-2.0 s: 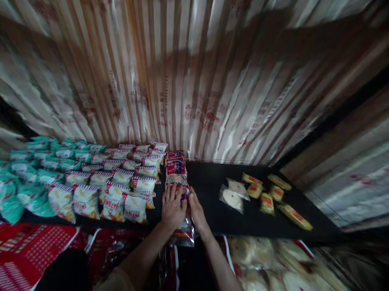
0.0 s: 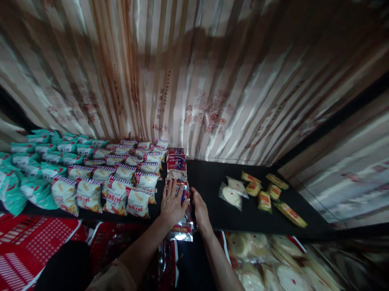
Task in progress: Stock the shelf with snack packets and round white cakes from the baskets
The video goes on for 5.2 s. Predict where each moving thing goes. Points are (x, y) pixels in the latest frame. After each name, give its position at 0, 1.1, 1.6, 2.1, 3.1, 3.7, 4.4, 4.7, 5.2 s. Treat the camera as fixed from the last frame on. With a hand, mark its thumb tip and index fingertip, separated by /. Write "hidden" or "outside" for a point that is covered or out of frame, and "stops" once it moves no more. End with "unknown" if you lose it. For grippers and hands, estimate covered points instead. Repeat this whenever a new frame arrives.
red and silver snack packet: hidden (141, 259) (141, 258) (145, 254) (181, 250) (184, 177) (178, 160) (177, 159) (177, 157)
left hand: (187, 199)/(184, 185) (120, 261)/(122, 256) (122, 261)/(122, 265) unknown
right hand: (196, 193)/(191, 189) (138, 281)/(139, 263) (138, 280)/(138, 264) (137, 288)/(133, 259) (188, 250)/(185, 238) (190, 177)/(195, 168) (184, 160)/(184, 158) (182, 159)/(182, 157) (179, 159)/(178, 157)

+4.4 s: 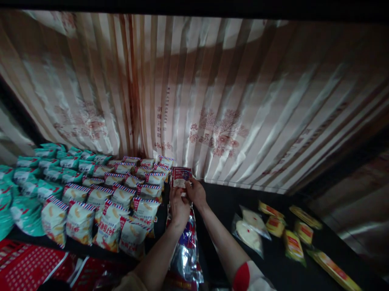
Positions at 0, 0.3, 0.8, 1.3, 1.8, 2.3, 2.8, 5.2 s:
left hand: (182, 199)/(187, 191) (181, 195)/(186, 188) (180, 192)/(182, 184) (180, 195)/(180, 182) (181, 197)/(180, 186) (184, 200)/(180, 187) (182, 199)/(181, 187) outside
right hand: (188, 182)/(188, 179) (186, 181)/(186, 179) (183, 181)/(182, 178) (179, 178)/(180, 177) (174, 179)/(176, 173) unknown

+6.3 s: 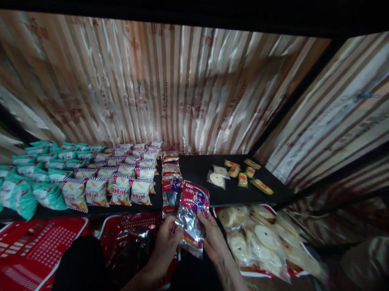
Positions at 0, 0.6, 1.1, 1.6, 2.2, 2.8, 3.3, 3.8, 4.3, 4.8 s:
red and silver snack packet: (191, 218) (185, 199) (176, 167) (172, 160) (170, 158) stops
left hand: (183, 225)/(184, 223) (184, 196)/(182, 198) (176, 176)/(167, 171) (174, 170)/(171, 166) (173, 169)/(172, 164) (173, 169)/(173, 165) (172, 171)/(173, 165) (174, 175)/(172, 166) (173, 176)/(171, 167) (176, 179)/(173, 170)
right hand: (196, 210)/(196, 208) (191, 198)/(189, 194) (182, 165)/(184, 161) (176, 158)/(180, 151) (177, 158)/(176, 154) (168, 157)/(168, 155) (167, 159)/(166, 155) stops

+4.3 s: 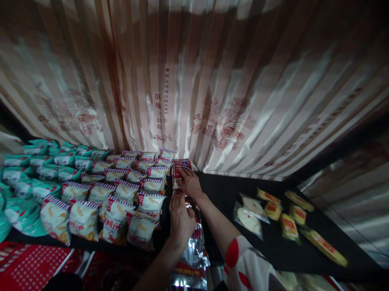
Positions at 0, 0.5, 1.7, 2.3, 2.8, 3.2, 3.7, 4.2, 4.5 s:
red and silver snack packet: (192, 248) (192, 248) (192, 248) (192, 248) (193, 257) (189, 258) (180, 246) stops
left hand: (186, 209)/(184, 193) (191, 215)/(187, 198) (190, 209)/(186, 194) (192, 208)/(188, 193) (186, 233)/(184, 213) (181, 254)/(184, 236) outside outside outside
right hand: (178, 179)/(179, 170) (177, 180)/(178, 172) (177, 180)/(178, 172) (189, 181)/(187, 177) (204, 221)/(199, 212) outside/(186, 282) outside outside outside

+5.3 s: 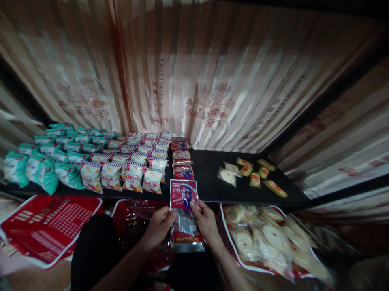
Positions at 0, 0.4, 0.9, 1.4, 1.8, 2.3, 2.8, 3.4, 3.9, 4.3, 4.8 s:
red and silver snack packet: (185, 215) (189, 198) (190, 184) (186, 178) (185, 178) (184, 179) (185, 180) stops
left hand: (176, 210)/(175, 217) (184, 194)/(183, 197) (182, 176)/(184, 171) (182, 163)/(182, 156) (184, 157)/(182, 154) (190, 163)/(183, 155) (190, 164)/(183, 155) (187, 164)/(182, 155) stops
right hand: (191, 202)/(189, 204) (197, 199)/(200, 189) (196, 186)/(195, 181) (194, 180)/(194, 174) (192, 180)/(192, 174) (192, 180)/(193, 174) (192, 178)/(191, 172) (193, 173)/(191, 170) unknown

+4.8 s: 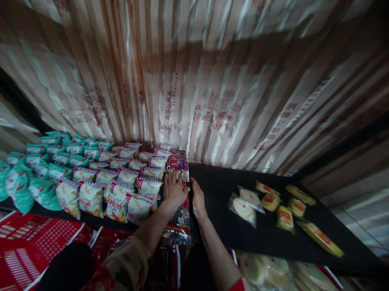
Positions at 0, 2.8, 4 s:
red and silver snack packet: (179, 211) (170, 211) hidden
red and silver snack packet: hidden outside (180, 206)
right hand: (194, 181)/(190, 177) outside (184, 205)/(190, 193)

